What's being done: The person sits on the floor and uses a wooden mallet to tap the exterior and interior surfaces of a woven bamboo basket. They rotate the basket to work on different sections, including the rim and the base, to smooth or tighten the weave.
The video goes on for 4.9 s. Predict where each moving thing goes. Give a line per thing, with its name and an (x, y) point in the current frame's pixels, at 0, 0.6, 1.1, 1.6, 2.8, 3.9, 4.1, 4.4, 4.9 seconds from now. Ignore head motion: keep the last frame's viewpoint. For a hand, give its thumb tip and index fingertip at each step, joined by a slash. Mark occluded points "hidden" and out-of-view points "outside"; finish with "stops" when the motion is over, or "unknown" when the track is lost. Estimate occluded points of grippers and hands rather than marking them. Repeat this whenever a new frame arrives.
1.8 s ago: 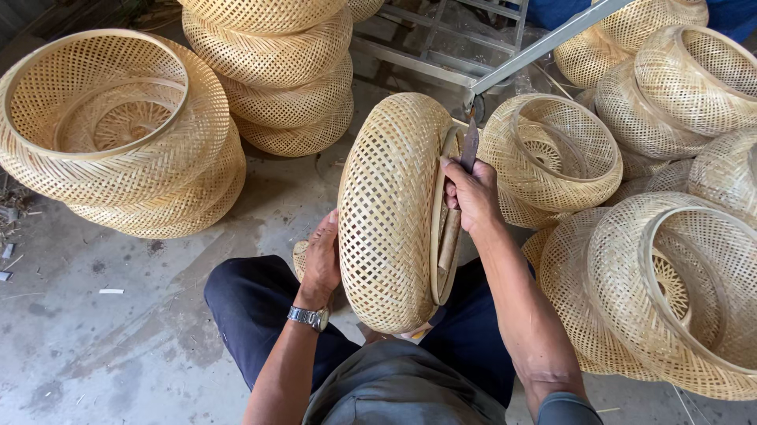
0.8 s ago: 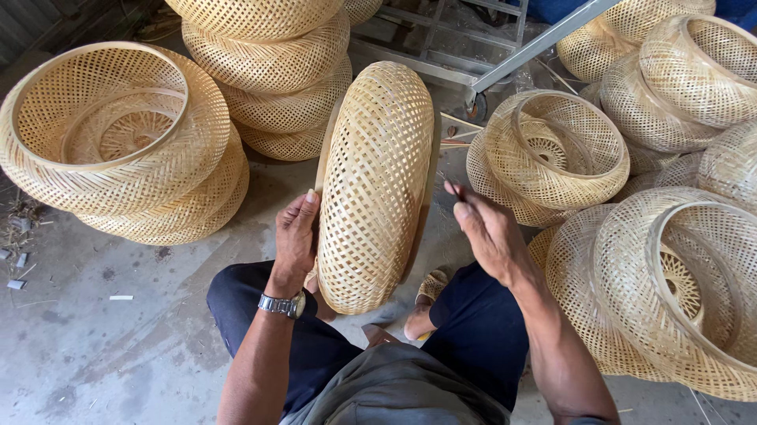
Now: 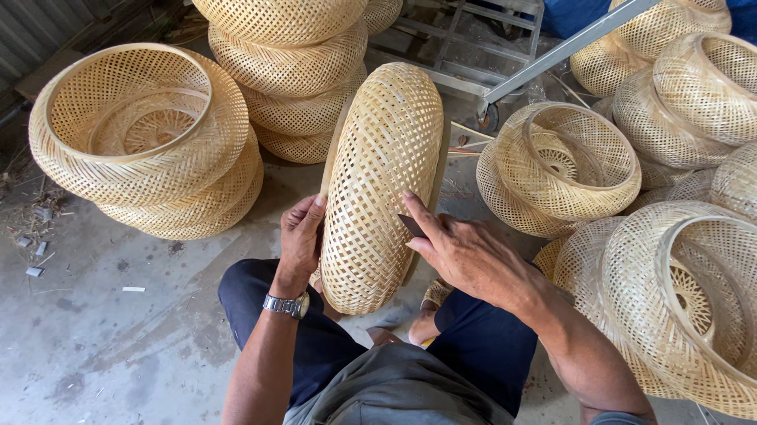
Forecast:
round woven bamboo basket: (381, 189) (382, 191) (381, 192) (385, 202) (381, 203) (361, 175) (363, 173) (362, 185) (369, 190)
knife with wooden handle: (475, 253) (465, 254) (487, 242) (508, 231) (491, 251) (454, 276) (437, 273) (432, 269) (463, 258)
left hand: (319, 199)/(331, 195) (321, 200)/(333, 196) (323, 201)/(334, 196) (328, 200)/(340, 195) (332, 201)/(342, 196) (289, 186)/(306, 185) (290, 185)/(308, 182) (295, 184)/(312, 180) (310, 184)/(323, 178)
right hand: (415, 251)/(410, 190) (408, 245)/(408, 189) (406, 240)/(399, 202) (430, 226)/(399, 205) (416, 251)/(390, 215) (428, 240)/(424, 234) (404, 240)/(406, 238) (403, 235)/(408, 241) (400, 259)/(391, 211)

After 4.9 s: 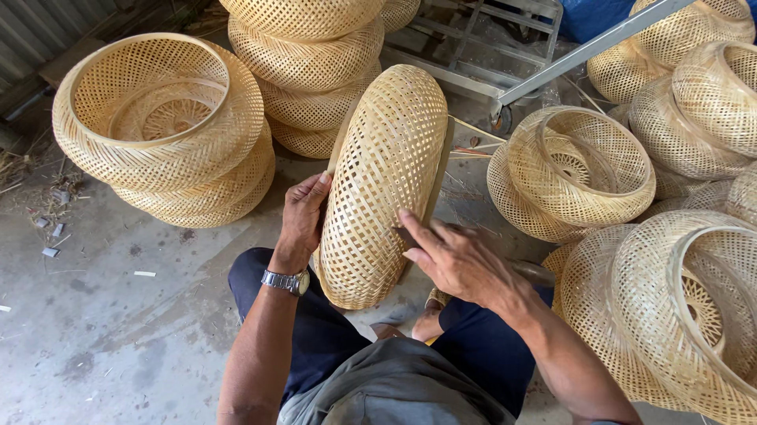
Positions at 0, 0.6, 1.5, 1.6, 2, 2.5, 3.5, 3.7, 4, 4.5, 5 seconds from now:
round woven bamboo basket: (383, 187) (384, 195) (379, 198) (379, 196) (376, 194) (378, 220) (404, 221) (405, 213) (397, 190) (380, 196) (381, 211)
knife with wooden handle: (475, 256) (487, 251) (488, 255) (471, 275) (441, 270) (447, 255) (468, 235) (472, 230) (466, 251) (446, 266) (447, 253)
left hand: (325, 178)/(338, 173) (330, 181)/(343, 178) (325, 185)/(338, 180) (323, 181)/(336, 177) (322, 172)/(334, 168) (326, 174)/(342, 172) (346, 211)/(360, 216) (345, 208)/(359, 210) (337, 189)/(349, 189) (326, 174)/(340, 172) (328, 173)/(343, 175)
right hand: (412, 255)/(406, 207) (403, 257)/(378, 215) (484, 197)/(474, 207) (449, 224)/(452, 232) (418, 234)/(415, 235) (426, 219)/(424, 221) (457, 188)/(461, 192) (462, 184)/(464, 189) (459, 196)/(456, 210) (426, 229)/(424, 230) (428, 217)/(427, 219)

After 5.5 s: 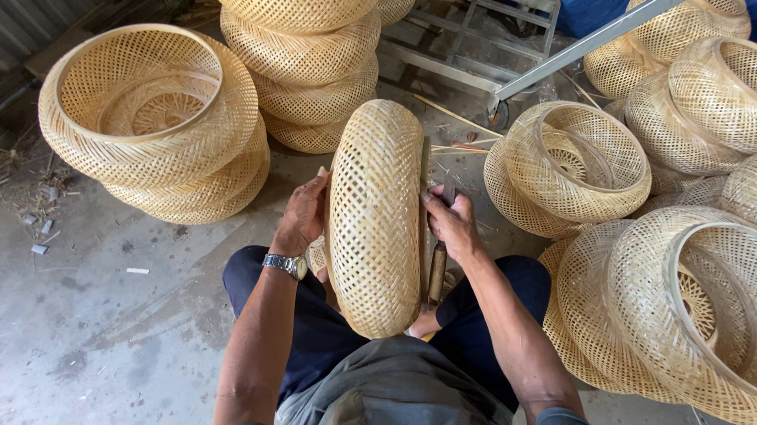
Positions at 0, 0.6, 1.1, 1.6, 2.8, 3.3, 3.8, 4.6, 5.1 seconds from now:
round woven bamboo basket: (377, 218) (396, 211) (402, 190) (386, 184) (384, 192) (379, 192) (373, 178) (369, 199) (367, 220)
knife with wooden handle: (442, 238) (461, 211) (477, 216) (494, 254) (479, 263) (482, 266) (485, 267) (440, 251) (434, 239)
left hand: (321, 172)/(343, 173) (343, 208)/(357, 214) (344, 192)/(359, 195) (331, 184)/(345, 185) (337, 193)/(351, 195) (330, 189)/(344, 193) (313, 180)/(330, 178) (310, 169)/(326, 169) (310, 168)/(332, 171)
right hand: (427, 196)/(425, 200) (452, 165)/(456, 171) (485, 152)/(463, 160) (427, 238)/(430, 198) (410, 245)/(398, 207) (432, 226)/(427, 195) (452, 223)/(457, 232) (412, 217)/(414, 223) (413, 198)/(412, 202)

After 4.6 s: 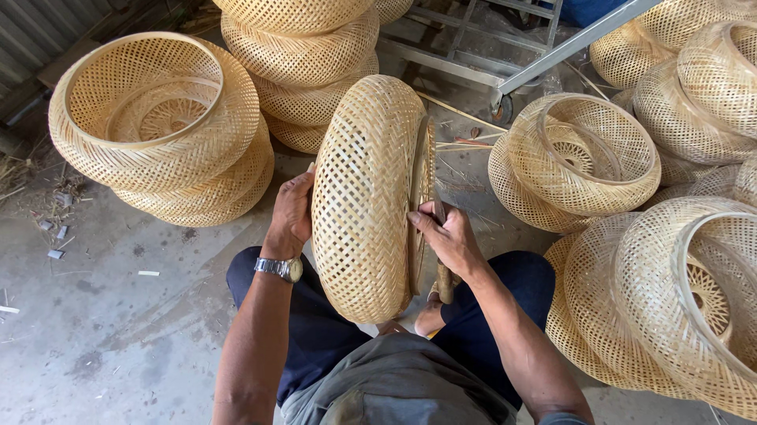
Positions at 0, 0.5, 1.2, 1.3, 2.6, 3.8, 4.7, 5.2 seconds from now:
round woven bamboo basket: (370, 198) (369, 219) (392, 203) (394, 199) (379, 208) (414, 195) (396, 184) (421, 182)
knife with wooden handle: (442, 249) (437, 237) (463, 205) (467, 204) (450, 239) (492, 217) (478, 252) (496, 264)
left hand: (312, 170)/(327, 169) (312, 168)/(334, 170) (332, 206)/(349, 203) (333, 203)/(350, 200) (320, 168)/(336, 169) (371, 218)/(384, 229) (415, 256)/(395, 261) (360, 224)/(375, 232)
right hand: (413, 215)/(416, 221) (415, 196)/(414, 201) (450, 158)/(454, 167) (454, 156)/(457, 164) (428, 196)/(429, 205) (482, 169)/(485, 177) (478, 212)/(471, 216) (502, 216)/(489, 217)

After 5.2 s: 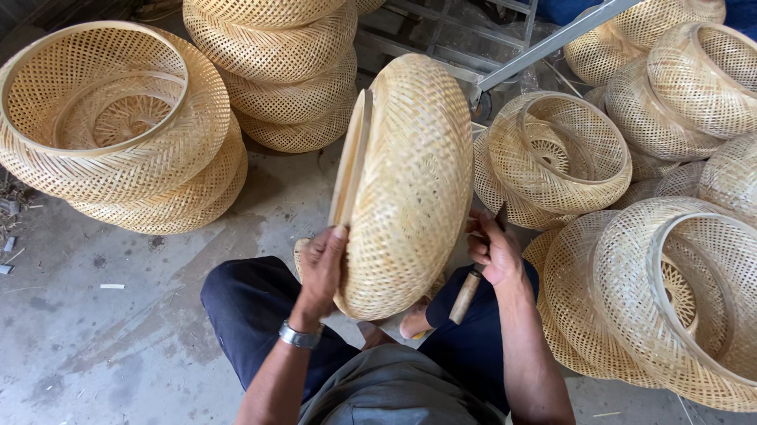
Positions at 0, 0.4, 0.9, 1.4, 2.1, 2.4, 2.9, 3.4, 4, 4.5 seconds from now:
round woven bamboo basket: (402, 187) (368, 137) (375, 105) (396, 126) (409, 189) (397, 187) (401, 187) (375, 176) (365, 164) (362, 154)
knife with wooden handle: (479, 266) (459, 262) (468, 254) (536, 280) (536, 322) (537, 317) hidden hidden (519, 293) (476, 340)
left hand: (340, 232)/(356, 239) (249, 212)/(280, 196) (154, 198)/(213, 139) (203, 228)/(220, 180) (239, 240)/(262, 211) (185, 168)/(192, 128) (321, 101)/(302, 30) (246, 88)/(244, 33) (244, 79)/(231, 34) (248, 72)/(243, 34)
right hand: (483, 217)/(471, 218) (471, 208)/(450, 219) (500, 201)/(479, 208) (540, 214)/(539, 186) (521, 266)/(546, 219) (514, 264)/(544, 220) (511, 274)/(546, 223) (494, 282)/(547, 228) (505, 244)/(534, 202) (490, 281)/(469, 278)

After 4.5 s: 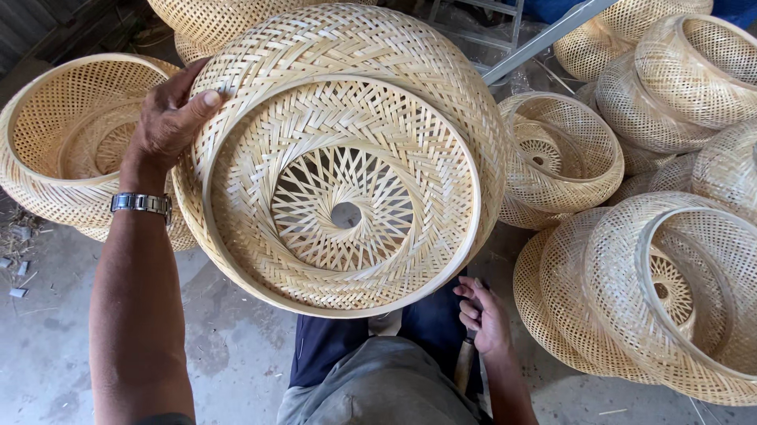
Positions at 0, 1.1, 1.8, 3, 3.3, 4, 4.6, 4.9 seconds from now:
knife with wooden handle: (470, 340) (500, 229) (515, 253) (557, 234) (533, 244) (473, 245) (478, 249) (463, 254)
left hand: (221, 94)/(219, 59) (230, 97)/(214, 60) (223, 92)/(217, 61) (213, 96)/(206, 60) (221, 97)/(202, 59) (227, 104)/(204, 61) stops
right hand: (481, 280)/(461, 279) (429, 217)/(404, 193) (460, 226)/(468, 188) (552, 184)/(568, 158) (519, 219)/(535, 203) (408, 214)/(428, 157) (412, 213)/(412, 168) (394, 217)/(388, 186)

